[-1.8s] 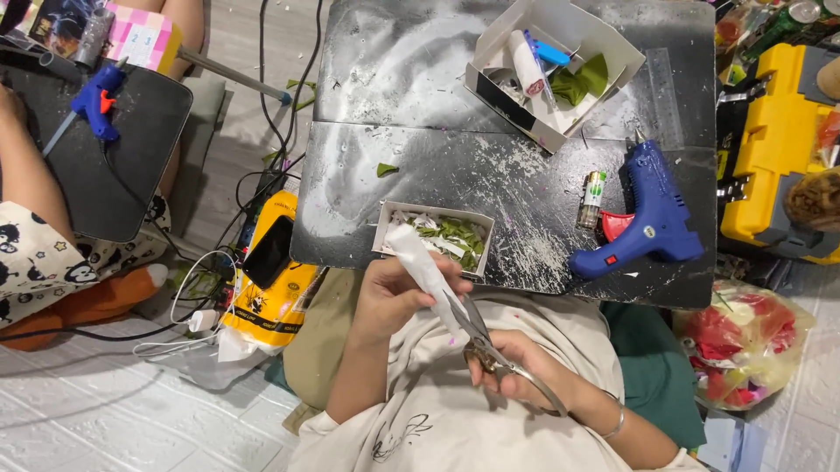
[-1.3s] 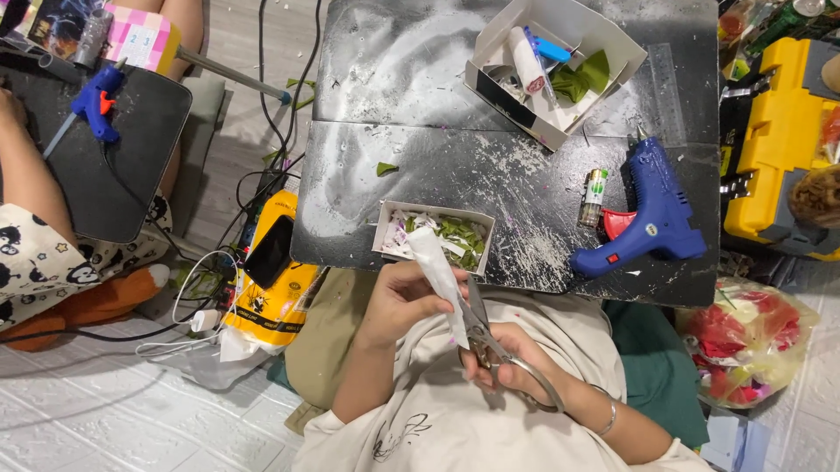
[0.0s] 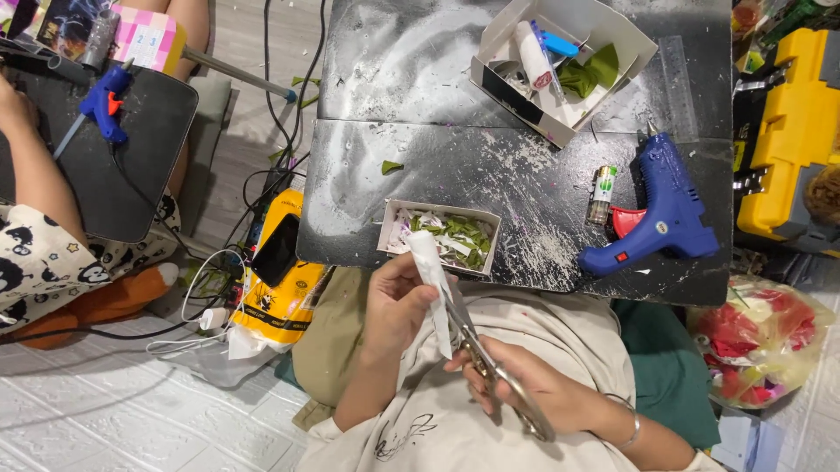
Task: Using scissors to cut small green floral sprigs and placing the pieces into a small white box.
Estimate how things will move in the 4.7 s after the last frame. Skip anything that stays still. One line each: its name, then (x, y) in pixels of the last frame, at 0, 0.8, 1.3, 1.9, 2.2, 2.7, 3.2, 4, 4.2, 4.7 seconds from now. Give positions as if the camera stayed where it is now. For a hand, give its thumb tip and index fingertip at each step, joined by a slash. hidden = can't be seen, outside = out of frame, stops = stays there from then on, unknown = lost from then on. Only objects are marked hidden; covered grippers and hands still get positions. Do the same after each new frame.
metal scissors: (483, 359) (482, 319) (481, 316) (486, 303) (486, 302) (487, 296) (486, 289) (544, 210) (534, 206) (529, 202)
white tissue: (434, 286) (448, 277) (448, 278) (453, 279) (455, 283) (457, 286) (455, 287) (458, 236) (457, 236) (448, 226)
left hand: (432, 298)/(425, 256) (452, 283)/(447, 249) (451, 284)/(445, 249) (459, 287)/(457, 255) (459, 288)/(457, 258) (460, 290)/(459, 261) (457, 287)/(454, 254) (439, 237)/(451, 221) (441, 237)/(452, 221) (409, 231)/(438, 209)
right hand: (498, 378)/(450, 367) (487, 328)/(467, 354) (492, 320)/(473, 356) (494, 304)/(469, 341) (499, 298)/(466, 340) (501, 289)/(474, 338) (502, 289)/(487, 334) (545, 248)/(567, 212) (529, 264)/(542, 217) (490, 228)/(475, 222)

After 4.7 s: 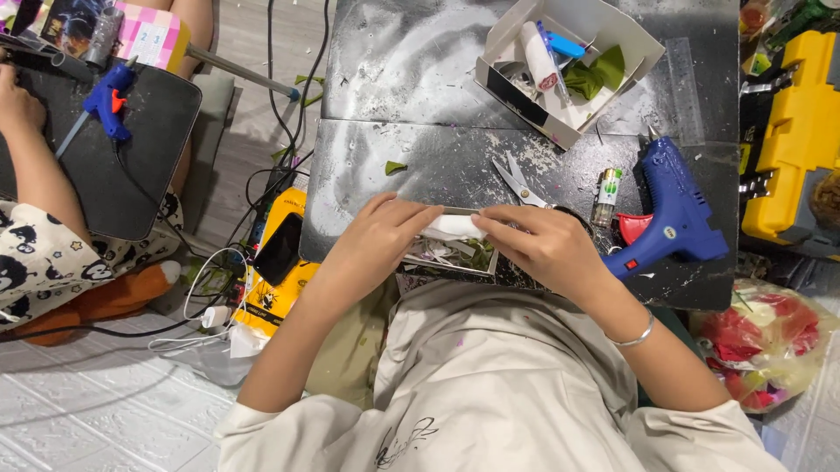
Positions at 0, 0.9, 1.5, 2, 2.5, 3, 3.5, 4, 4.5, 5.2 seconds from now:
white tissue: (451, 227) (451, 229) (442, 233) (440, 225) (437, 216) (438, 212) (434, 212) (441, 208) (438, 208) (443, 200)
left hand: (412, 231)/(441, 209) (416, 215)/(426, 215) (416, 241)/(433, 214) (420, 238)/(433, 217) (420, 219)/(435, 234) (415, 219)/(426, 240) (412, 210)/(434, 204) (416, 211)/(435, 218) (412, 218)/(434, 209) (412, 213)/(435, 201)
right hand: (494, 229)/(479, 223) (483, 234)/(474, 216) (472, 243)/(464, 224) (461, 239)/(465, 220) (432, 237)/(438, 232) (446, 246)/(447, 247) (426, 238)/(436, 227) (421, 227)/(429, 234) (421, 227)/(431, 238) (427, 250)/(434, 238)

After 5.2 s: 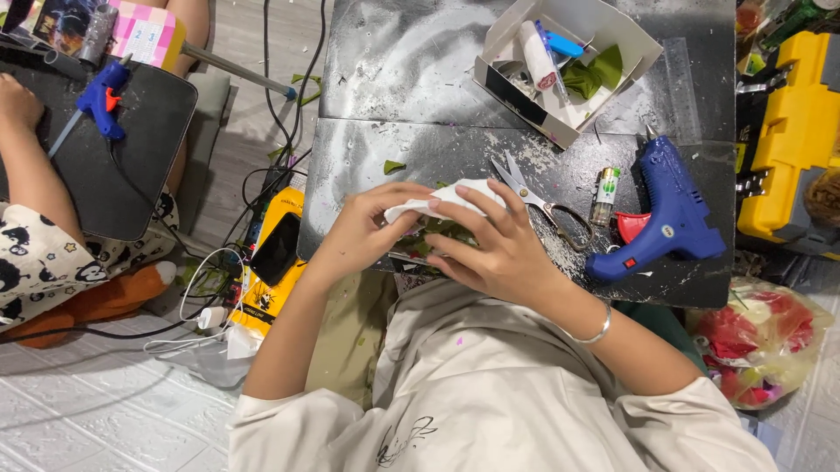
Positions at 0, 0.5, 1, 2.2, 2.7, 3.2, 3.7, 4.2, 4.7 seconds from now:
white tissue: (442, 199) (444, 198) (438, 193) (440, 202) (436, 209) (433, 217) (437, 228) (443, 226) (447, 217)
left hand: (412, 213)/(435, 200) (411, 206)/(436, 195) (404, 200)/(430, 179) (404, 205)/(431, 188) (399, 209)/(425, 197) (393, 209)/(419, 203) (389, 214)/(419, 192) (389, 211)/(429, 192) (397, 202)/(431, 190)
right hand: (427, 249)/(434, 237) (430, 225)/(436, 230) (453, 246)/(455, 253) (442, 255)/(438, 249) (477, 267)/(462, 259) (471, 243)/(451, 203) (477, 253)/(451, 200) (479, 245)/(453, 193) (469, 236)/(459, 194)

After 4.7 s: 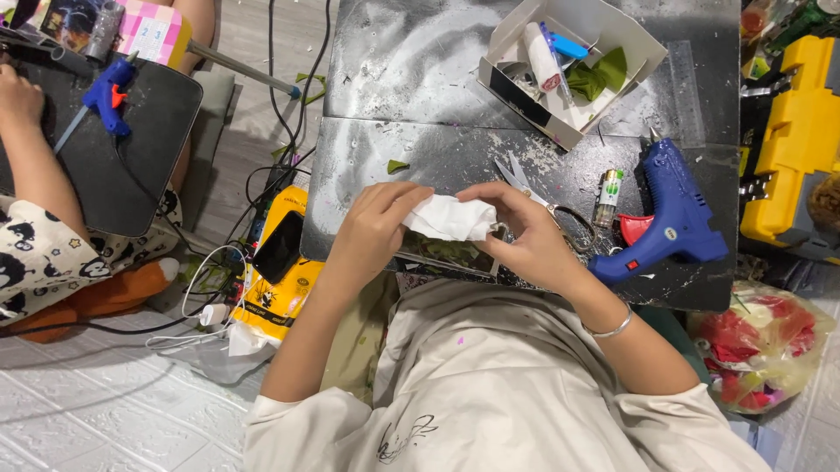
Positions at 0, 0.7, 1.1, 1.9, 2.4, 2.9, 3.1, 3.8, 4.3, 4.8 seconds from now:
white tissue: (449, 218) (447, 228) (435, 232) (434, 209) (423, 211) (439, 203) (435, 200) (426, 174) (420, 190) (410, 199)
left hand: (400, 202)/(434, 190) (405, 213)/(438, 189) (397, 211)/(431, 191) (403, 213)/(421, 185) (425, 214)/(425, 199) (421, 203)/(423, 180) (418, 197)/(419, 174) (391, 180)/(400, 154) (385, 193)/(396, 169) (368, 209)/(373, 174)
right hand: (471, 237)/(461, 194) (475, 241)/(459, 205) (466, 259)/(450, 225) (478, 244)/(483, 243) (454, 226)/(459, 222) (451, 244)/(455, 245) (454, 246)/(461, 252) (463, 259)/(462, 261) (450, 247)/(466, 226) (461, 226)/(453, 210)

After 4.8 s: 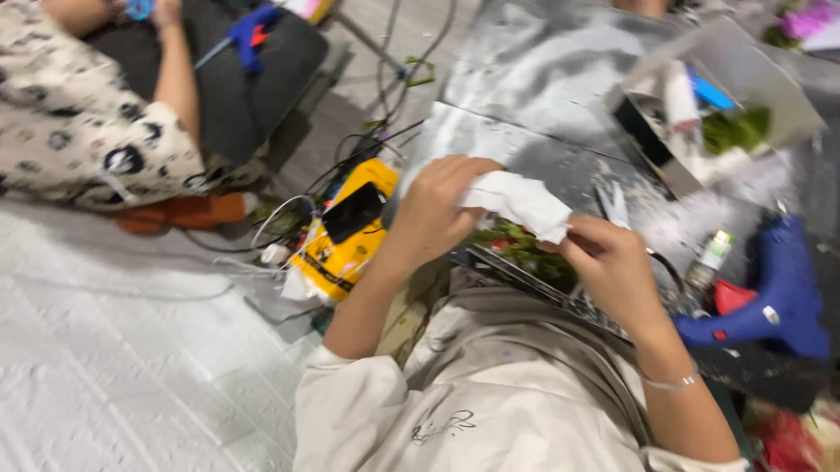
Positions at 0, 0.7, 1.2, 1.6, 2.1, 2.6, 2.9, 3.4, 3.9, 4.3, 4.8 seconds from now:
white tissue: (517, 203) (521, 214) (517, 226) (549, 238) (600, 263) (600, 293) (586, 280) (579, 317) (570, 313) (559, 318) (577, 282)
left hand: (479, 202)/(499, 170) (469, 198)/(498, 167) (482, 210)/(497, 175) (487, 234)/(524, 214) (554, 290)/(573, 301) (552, 307)/(576, 323) (568, 322)/(566, 258) (524, 308)/(555, 302) (505, 308)/(547, 312) (498, 337)/(522, 319) (569, 299)/(590, 282)
right hand: (554, 244)/(551, 226) (476, 263)/(485, 233) (494, 255)/(484, 238) (556, 266)/(550, 207) (588, 282)/(590, 252) (592, 269)/(601, 271) (600, 261)/(613, 263) (616, 350)/(612, 301) (618, 336)/(621, 326) (628, 341)/(627, 313) (622, 342)/(618, 294)

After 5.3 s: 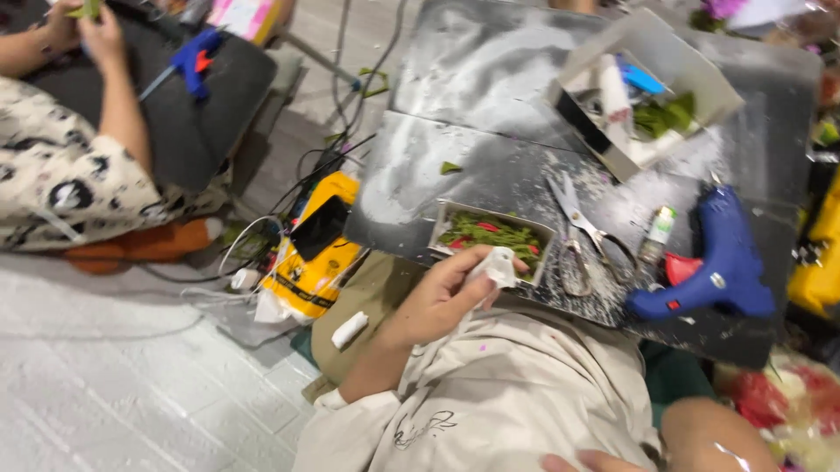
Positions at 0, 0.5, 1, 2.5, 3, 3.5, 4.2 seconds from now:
metal scissors: (585, 233) (585, 233) (570, 229) (509, 334) (513, 320) (505, 313) (504, 313)
white tissue: (492, 271) (474, 276) (466, 294) (481, 291) (492, 307) (480, 297) (481, 295)
left hand: (491, 280)/(516, 265) (470, 272)/(483, 258) (464, 295)/(470, 266) (474, 276)/(469, 249) (486, 287)/(483, 262) (474, 267)/(467, 247) (483, 263)/(469, 248)

